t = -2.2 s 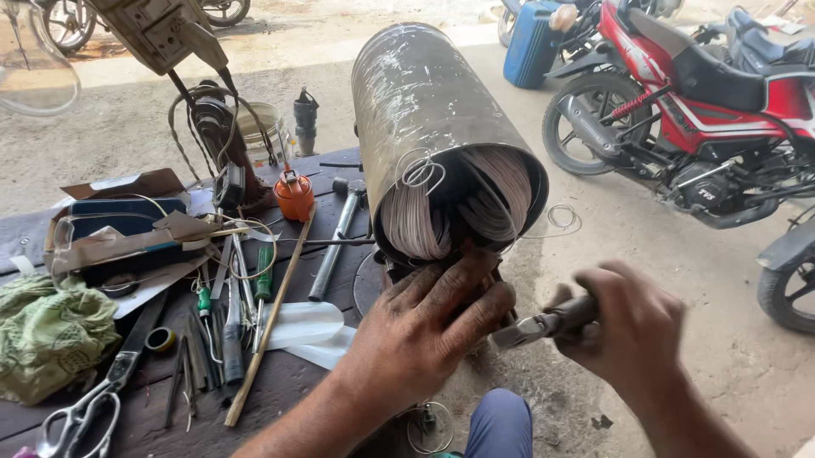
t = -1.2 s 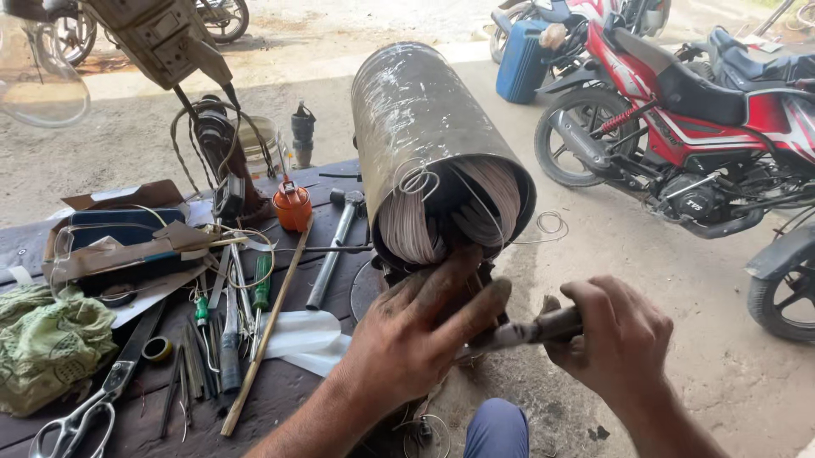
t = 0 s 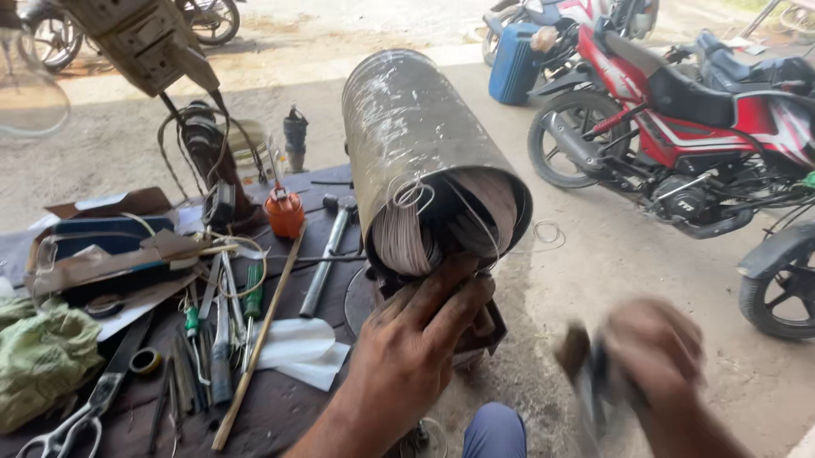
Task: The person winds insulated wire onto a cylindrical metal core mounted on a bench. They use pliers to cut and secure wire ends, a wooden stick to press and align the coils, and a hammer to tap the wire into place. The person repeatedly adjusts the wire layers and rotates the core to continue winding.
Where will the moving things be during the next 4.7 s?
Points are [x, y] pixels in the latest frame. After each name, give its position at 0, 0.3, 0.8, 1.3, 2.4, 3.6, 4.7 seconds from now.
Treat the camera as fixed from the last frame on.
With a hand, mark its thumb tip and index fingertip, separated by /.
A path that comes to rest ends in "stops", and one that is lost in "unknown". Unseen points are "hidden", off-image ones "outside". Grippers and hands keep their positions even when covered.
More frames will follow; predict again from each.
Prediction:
pliers: [593, 388] [597, 398] [565, 346] [541, 305] [406, 368] [427, 374] hidden
short brown wooden stick: hidden hidden hidden hidden [232, 382] [279, 379] [279, 379]
left hand: [450, 328]/[485, 285] [451, 323]/[485, 276] [455, 317]/[485, 272] [458, 311]/[483, 266] [253, 381]/[238, 364] [427, 294]/[396, 293] [434, 320]/[420, 296]
right hand: [563, 313]/[597, 314] [552, 330]/[594, 310] [546, 324]/[584, 292] [540, 304]/[577, 283] [411, 402]/[437, 354] [464, 304]/[471, 276] [454, 309]/[452, 283]

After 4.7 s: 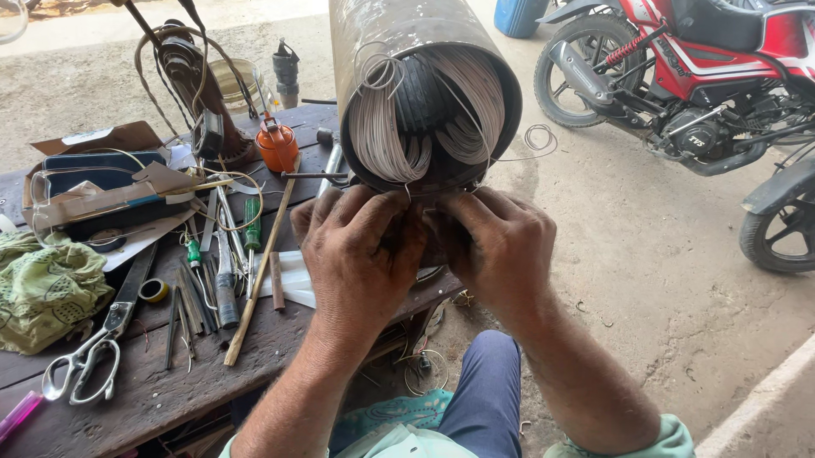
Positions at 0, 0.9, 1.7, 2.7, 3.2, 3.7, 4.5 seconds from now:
cylindrical metal stator with wire windings: [423, 83] [421, 81] [420, 72] [425, 75] [420, 76] [426, 62] [422, 72]
left hand: [418, 228]/[404, 205] [404, 212]/[440, 166] [414, 208]/[435, 158] [412, 200]/[432, 169] [423, 196]/[425, 172] [412, 181]/[425, 165] [383, 180]/[292, 78]
right hand: [439, 219]/[436, 192] [443, 205]/[462, 144] [471, 173]/[490, 142] [486, 179]/[526, 155] [469, 196]/[505, 152] [464, 173]/[500, 135] [423, 207]/[429, 176]

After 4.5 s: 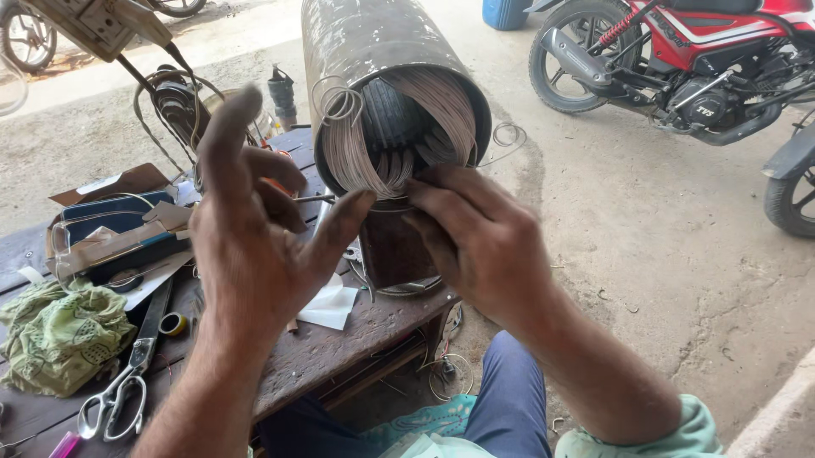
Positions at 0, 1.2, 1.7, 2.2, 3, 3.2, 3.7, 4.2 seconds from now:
cylindrical metal stator with wire windings: [392, 87] [391, 110] [393, 103] [387, 103] [357, 87] [357, 88] [348, 87] [374, 20]
brown metal swivel stand: [395, 248] [395, 248] [395, 248] [407, 239] [365, 207] [345, 224] [378, 231] [378, 231]
left hand: [367, 195]/[266, 110] [333, 140]/[305, 82] [353, 124]/[315, 101] [301, 190]/[269, 168] [344, 270]/[310, 233] [402, 285]/[366, 236] [401, 217]/[352, 171] [338, 142]/[270, 79]
right hand: [413, 216]/[413, 186] [392, 244]/[364, 202] [453, 245]/[486, 214] [448, 239]/[471, 195] [589, 204]/[590, 203] [580, 197]/[584, 195] [429, 166]/[476, 100] [315, 96]/[294, 71]

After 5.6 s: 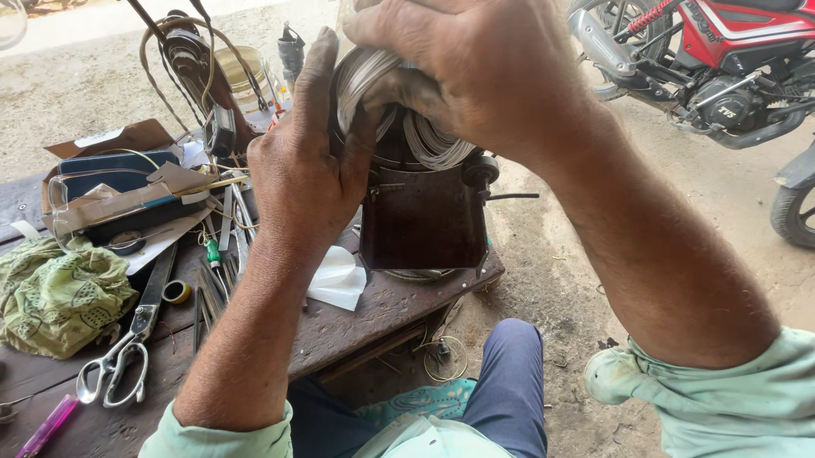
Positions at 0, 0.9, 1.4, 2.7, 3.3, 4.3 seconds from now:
cylindrical metal stator with wire windings: [407, 102] [430, 36] [429, 40] [424, 40] [421, 34] [429, 39]
left hand: [370, 109]/[321, 45] [401, 119]/[384, 22] [429, 121]/[423, 74] [424, 183]/[429, 177] [429, 177]/[433, 175] [434, 173]/[430, 176]
right hand: [379, 99]/[373, 24] [504, 102]/[543, 17] [494, 157]/[515, 117] [553, 222]/[574, 252] [520, 138]/[512, 130] [524, 91]/[563, 61]

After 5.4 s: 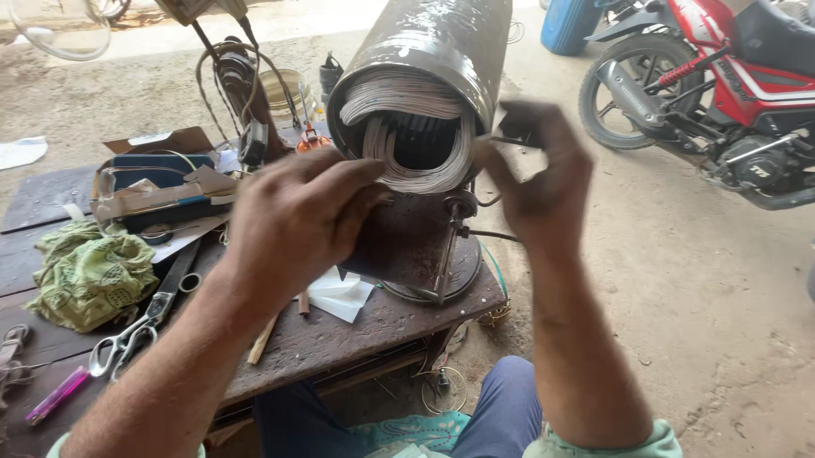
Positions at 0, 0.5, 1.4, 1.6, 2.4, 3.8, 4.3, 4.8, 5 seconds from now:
cylindrical metal stator with wire windings: [418, 83] [407, 85] [428, 71] [436, 65] [431, 66] [439, 69] [449, 77] [461, 84] [462, 84]
brown metal swivel stand: [407, 242] [415, 239] [403, 201] [399, 206] [382, 206] [397, 209] [435, 195] [479, 253] [479, 253]
left hand: [385, 189]/[380, 177] [384, 197]/[395, 186] [344, 164]/[343, 157] [357, 151]/[332, 166] [361, 111]/outside [310, 111]/[298, 59] [312, 169]/[290, 129] [444, 257]/[443, 198] [442, 234]/[453, 190]

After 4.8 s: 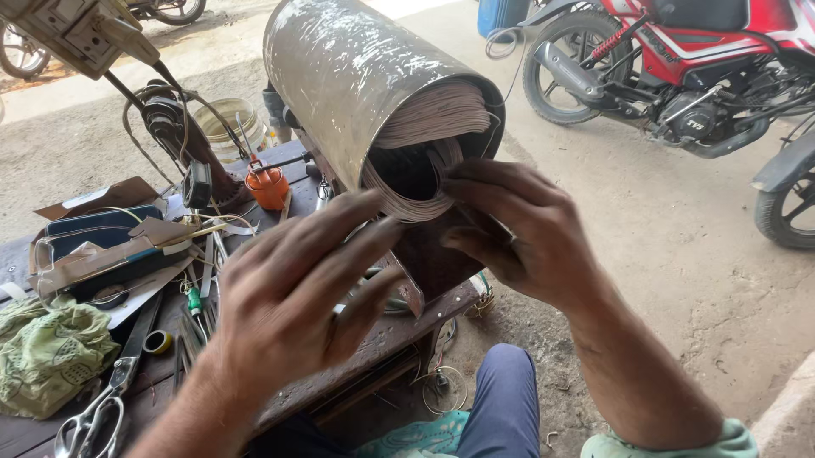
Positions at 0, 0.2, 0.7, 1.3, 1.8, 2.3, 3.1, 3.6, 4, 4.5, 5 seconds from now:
cylindrical metal stator with wire windings: [382, 99] [384, 98] [393, 109] [334, 94] [346, 94] [363, 114] [406, 100] [431, 83] [433, 78] [429, 104] [403, 111]
left hand: [395, 270]/[382, 214] [395, 246]/[397, 201] [407, 253]/[410, 219] [435, 201]/[431, 196] [449, 215]/[450, 176] [446, 203]/[440, 187] [387, 260]/[333, 205] [437, 149]/[467, 111] [446, 113]/[434, 72] [389, 139]/[403, 74] unknown
right hand: [454, 228]/[461, 190] [435, 224]/[438, 188] [460, 232]/[453, 201] [461, 209]/[448, 187] [454, 204]/[442, 182] [473, 214]/[465, 187] [525, 202]/[540, 186] [502, 133]/[515, 107] [496, 135]/[512, 100] [505, 171]/[527, 146] [442, 244]/[445, 238]

